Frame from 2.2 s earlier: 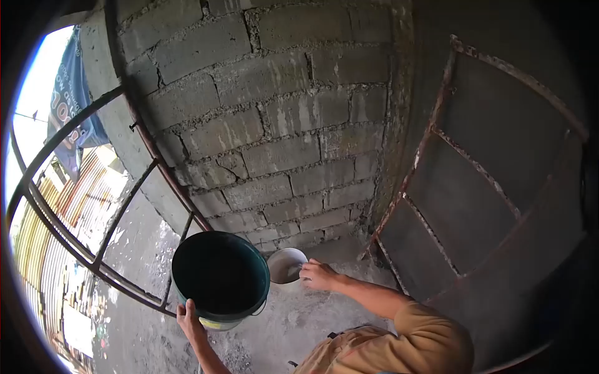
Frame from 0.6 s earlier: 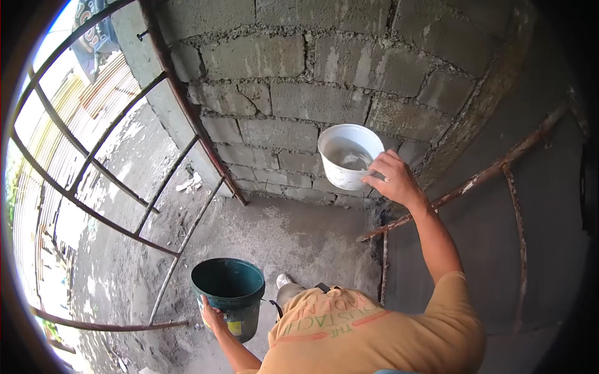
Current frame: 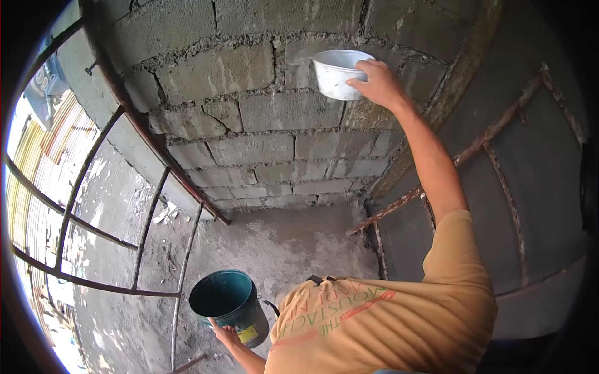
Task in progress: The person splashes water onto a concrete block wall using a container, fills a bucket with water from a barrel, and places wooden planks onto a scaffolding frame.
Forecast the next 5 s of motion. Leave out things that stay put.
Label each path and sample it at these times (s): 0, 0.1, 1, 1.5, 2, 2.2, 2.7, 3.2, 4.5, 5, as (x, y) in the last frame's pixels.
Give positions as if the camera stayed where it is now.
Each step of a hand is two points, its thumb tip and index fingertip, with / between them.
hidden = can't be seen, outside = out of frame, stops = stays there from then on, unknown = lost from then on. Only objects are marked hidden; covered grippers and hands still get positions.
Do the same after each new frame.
dark green bucket: (229, 306) (227, 298) (259, 334) (266, 365) (227, 323) (214, 301) (217, 285) (224, 313) outside (202, 363)
white plastic container: (342, 74) (384, 75) (415, 203) (365, 203) (358, 177) (384, 180) (413, 215) (361, 200) (254, 177) (272, 202)
left hand: (208, 318)/(220, 325) (209, 315)/(222, 321) (248, 354)/(252, 359) outside (223, 340)/(232, 343) (212, 319)/(217, 322) (208, 303)/(212, 307) (220, 328)/(223, 332) outside outside
right hand: (351, 82)/(357, 68) (389, 86)/(395, 74) (421, 223)/(425, 220) (375, 222)/(380, 218) (365, 201)/(371, 197) (387, 206)/(394, 203) (413, 238)/(420, 236) (365, 224)/(370, 221) (260, 190)/(263, 186) (278, 218)/(280, 215)

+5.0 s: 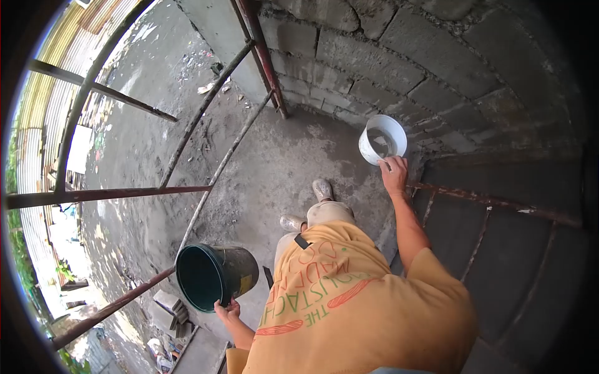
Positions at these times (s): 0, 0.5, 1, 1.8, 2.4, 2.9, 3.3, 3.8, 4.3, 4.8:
dark green bucket: (215, 277) (228, 285) (265, 317) (214, 259) (243, 260) (255, 276) (264, 277) (278, 246) (284, 206) (294, 212)
white plastic container: (383, 140) (323, 107) (311, 72) (371, 114) (428, 150) (404, 178) (339, 118) (410, 143) (402, 143) (442, 162)
left hand: (217, 300)/(222, 296) (238, 313)/(244, 308) (273, 325)/(278, 322) (217, 287)/(222, 282) (244, 282)/(247, 280) (253, 300)/(260, 298) (269, 308)/(272, 305) (275, 277)/(278, 276) (278, 240)/(281, 240) (282, 240)/(283, 243)
right hand: (382, 162)/(386, 160) (330, 125)/(332, 123) (311, 87)/(315, 84) (373, 128)/(375, 126) (424, 164)/(428, 163) (401, 194)/(405, 192) (339, 128)/(342, 125) (406, 155)/(409, 154) (403, 152)/(405, 150) (438, 169)/(440, 169)

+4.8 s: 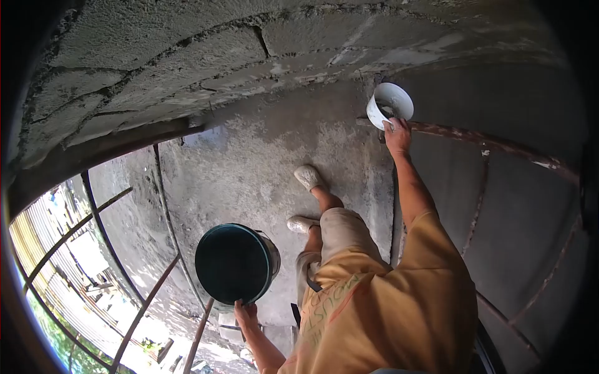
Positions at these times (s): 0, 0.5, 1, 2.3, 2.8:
dark green bucket: (237, 264) (240, 268) (255, 289) (275, 279) (275, 276)
white plastic container: (389, 107) (384, 171) (410, 113) (400, 88) (351, 134)
left hand: (238, 299)/(242, 299) (242, 299)/(246, 296) (259, 317)/(262, 313) (281, 313)/(283, 312) (290, 310)/(294, 308)
right hand: (385, 122)/(391, 119) (383, 192)/(388, 188) (413, 122)/(416, 112) (400, 101)/(402, 97) (356, 142)/(356, 137)

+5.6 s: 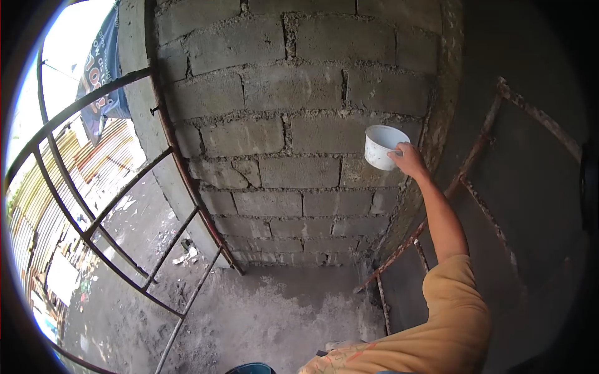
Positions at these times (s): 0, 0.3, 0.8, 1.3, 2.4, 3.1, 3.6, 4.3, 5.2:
dark green bucket: hidden outside (281, 353) (413, 366) hidden hidden hidden hidden hidden
white plastic container: hidden (368, 297) (373, 331) (393, 359) hidden hidden hidden hidden hidden

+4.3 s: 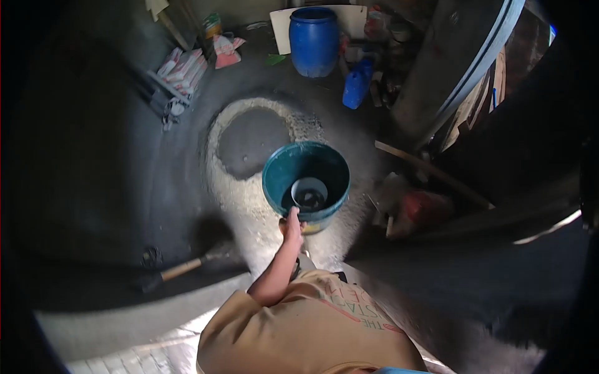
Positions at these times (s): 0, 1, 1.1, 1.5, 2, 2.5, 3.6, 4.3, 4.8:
dark green bucket: (306, 185) (302, 84) (305, 71) (320, 41) (324, 17) (292, 17) (262, 35) (270, 55) (272, 56)
white plastic container: (309, 194) (311, 80) (315, 66) (323, 30) (319, 35) (294, 8) (308, 4) (302, 10) (305, 13)
left hand: (295, 207)/(294, 213) (292, 81)/(288, 84) (295, 65)/(289, 68) (306, 29)/(303, 31) (312, 9)/(308, 11) (286, 10)/(284, 13) (261, 33)/(261, 36) (274, 54)/(275, 56) (270, 49)/(269, 52)
right hand: (379, 319)/(382, 320) (399, 166)/(400, 170) (408, 125)/(408, 127) (346, 30)/(345, 27) (325, 40)/(322, 42) (307, 8)/(305, 10) (312, 2)/(312, 2) (303, 8)/(303, 8) (310, 12)/(309, 13)

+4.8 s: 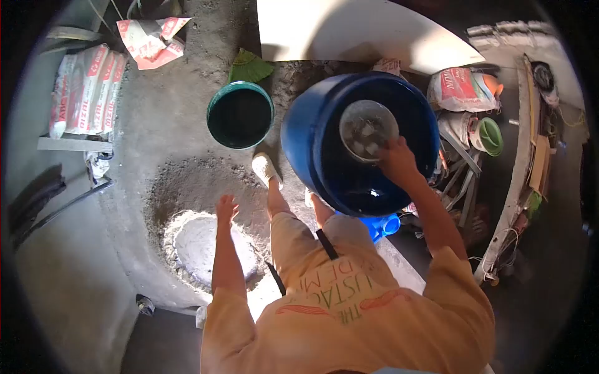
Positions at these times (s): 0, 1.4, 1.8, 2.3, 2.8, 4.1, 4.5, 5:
white plastic container: (368, 131) (355, 167) (344, 187) (344, 206) (387, 178) (379, 175) (344, 198) (312, 204)
left hand: (233, 198)/(232, 197) (301, 291)/(303, 289) (302, 308)/(302, 304) (312, 315)/(314, 310) (304, 326)/(305, 322) (286, 321)/(285, 316) (308, 312)/(309, 307) (324, 307)/(325, 303)
right hand: (384, 164)/(380, 155) (394, 179)/(383, 156) (362, 202)/(353, 162) (361, 222)/(354, 192) (400, 191)/(396, 171) (392, 199)/(399, 189) (371, 209)/(365, 184) (312, 220)/(297, 177)

